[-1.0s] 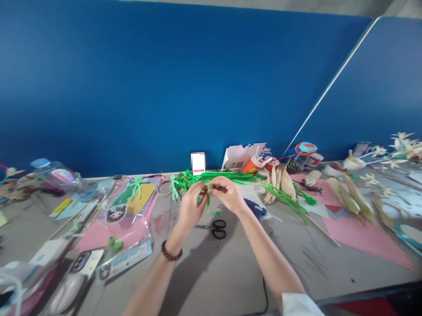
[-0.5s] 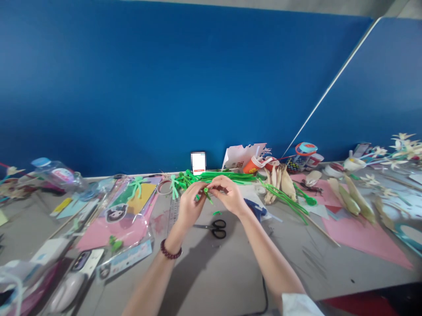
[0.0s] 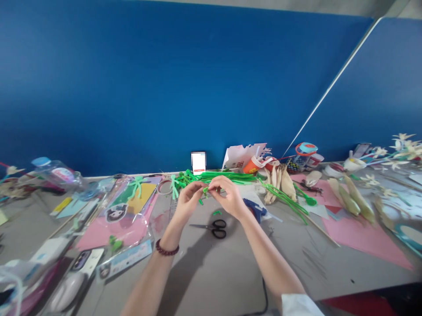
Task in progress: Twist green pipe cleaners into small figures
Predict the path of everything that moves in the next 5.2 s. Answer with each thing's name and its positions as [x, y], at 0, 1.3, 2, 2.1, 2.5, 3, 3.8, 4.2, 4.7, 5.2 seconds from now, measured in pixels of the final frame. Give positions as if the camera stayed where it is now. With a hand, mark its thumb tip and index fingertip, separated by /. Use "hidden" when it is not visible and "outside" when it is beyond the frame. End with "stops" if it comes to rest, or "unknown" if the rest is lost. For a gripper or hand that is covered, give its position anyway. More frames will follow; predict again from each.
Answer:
folded green pipe cleaner figure: [204, 191] [204, 189] [205, 190] [205, 189] [205, 187] [206, 183] [204, 190] [209, 198] stops
left hand: [204, 188]/[207, 188] [204, 187]/[203, 186] [204, 189]/[204, 187] [204, 189]/[204, 187] [205, 188]/[203, 189] [205, 189]/[202, 189] [202, 191]/[202, 191] [210, 197]/[207, 198] [209, 197]/[207, 198] [212, 197]/[211, 199]

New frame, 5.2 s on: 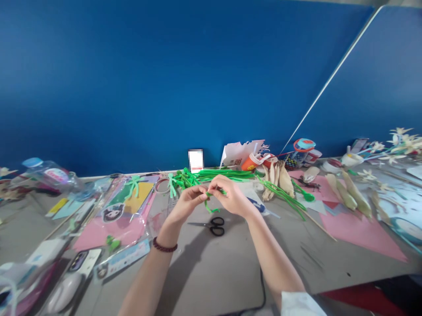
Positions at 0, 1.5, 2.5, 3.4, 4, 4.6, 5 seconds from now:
folded green pipe cleaner figure: [208, 197] [206, 194] [209, 190] [205, 193] [204, 188] [203, 191] [203, 193]
left hand: [209, 195]/[208, 197] [207, 192]/[206, 193] [204, 190]/[207, 184] [202, 193]/[205, 192] [204, 191]/[208, 189] [207, 192]/[210, 190] [208, 192]/[213, 192]
right hand: [212, 190]/[211, 194] [213, 189]/[211, 192] [208, 192]/[211, 189] [205, 193]/[207, 194] [209, 189]/[204, 185] [209, 191]/[206, 185] [210, 190]/[209, 185]

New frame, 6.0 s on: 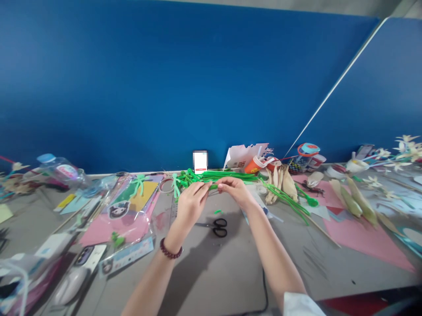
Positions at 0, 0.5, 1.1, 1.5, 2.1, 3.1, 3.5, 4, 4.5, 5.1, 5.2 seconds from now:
folded green pipe cleaner figure: [211, 187] [208, 189] [213, 205] [216, 204] [221, 203] [219, 201] [219, 201] [222, 205] [214, 204] [213, 198] [214, 198]
left hand: [206, 191]/[212, 183] [213, 193]/[214, 187] [220, 198]/[225, 200] [218, 211]/[224, 206] [221, 195]/[221, 193] [222, 196]/[225, 200] [222, 212]/[224, 200] [222, 212]/[232, 195] [221, 192]/[224, 197] [216, 188]/[216, 199] [216, 188]/[217, 200]
right hand: [218, 186]/[217, 185] [218, 186]/[216, 184] [220, 184]/[217, 186] [222, 182]/[219, 183] [224, 180]/[222, 181] [224, 179]/[222, 180] [223, 179]/[221, 181] [223, 180]/[220, 182] [220, 184]/[218, 183] [221, 180]/[218, 182] [219, 185]/[218, 190]

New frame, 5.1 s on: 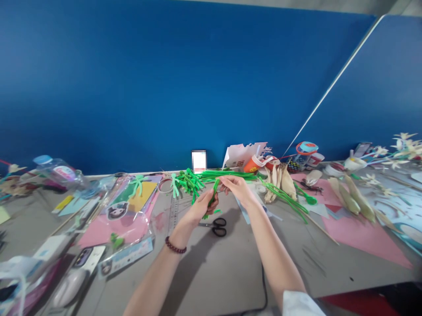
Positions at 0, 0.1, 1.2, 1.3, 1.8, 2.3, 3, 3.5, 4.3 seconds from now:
folded green pipe cleaner figure: [212, 198] [212, 198] [195, 206] [195, 206] [196, 206] [194, 205] [198, 206] [198, 208] [197, 211]
long green pipe cleaner: hidden hidden hidden hidden [231, 178] [229, 163] [239, 204] [236, 208] [235, 210]
left hand: [215, 188]/[215, 199] [215, 188]/[215, 200] [199, 197]/[200, 206] [199, 198]/[200, 207] [198, 198]/[199, 205] [197, 197]/[199, 204] [200, 198]/[201, 204] [199, 199]/[202, 205] [195, 198]/[201, 199]
right hand: [220, 180]/[217, 182] [218, 185]/[217, 190] [223, 173]/[219, 174] [218, 175]/[214, 175] [211, 177]/[209, 180] [214, 151]/[213, 151] [205, 194]/[202, 197] [206, 197]/[201, 196] [205, 199]/[200, 200]

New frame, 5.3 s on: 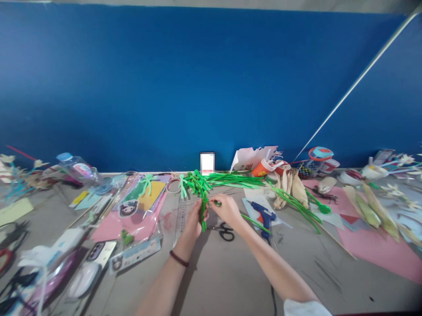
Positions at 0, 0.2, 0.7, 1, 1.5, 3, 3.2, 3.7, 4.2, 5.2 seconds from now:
folded green pipe cleaner figure: [204, 212] [203, 212] [203, 212] [203, 213] [204, 213] [210, 218] [218, 214] [205, 209] [202, 207] [204, 215]
long green pipe cleaner: [243, 215] [243, 215] [244, 219] [246, 219] [242, 220] [229, 214] [228, 216] [244, 209] [242, 220] [244, 226]
left hand: [203, 199]/[206, 202] [203, 200]/[204, 202] [201, 200]/[203, 203] [202, 201]/[204, 203] [202, 200]/[205, 204] [215, 210]/[215, 214] [217, 213]/[216, 216] [212, 209]/[212, 209] [206, 203]/[206, 203] unknown
right hand: [212, 202]/[208, 202] [213, 202]/[208, 202] [211, 202]/[208, 204] [211, 202]/[209, 203] [211, 201]/[210, 204] [219, 204]/[217, 207] [220, 205]/[218, 209] [212, 206]/[211, 208] [211, 205]/[208, 207] [211, 202]/[207, 202]

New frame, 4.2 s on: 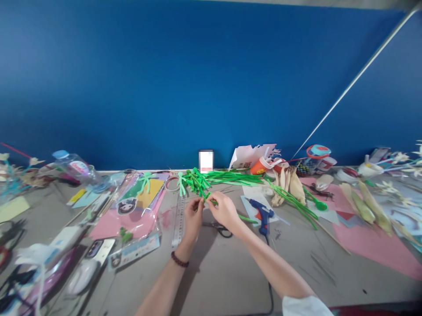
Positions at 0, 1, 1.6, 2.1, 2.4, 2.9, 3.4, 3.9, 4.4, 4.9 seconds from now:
folded green pipe cleaner figure: [200, 205] [203, 212] [202, 214] [214, 205] [213, 213] [207, 215] [205, 214] [206, 215] [204, 206] [204, 206]
long green pipe cleaner: [241, 217] [243, 223] [239, 222] [236, 224] [234, 226] [243, 214] [244, 214] [245, 216] [237, 213] [232, 207]

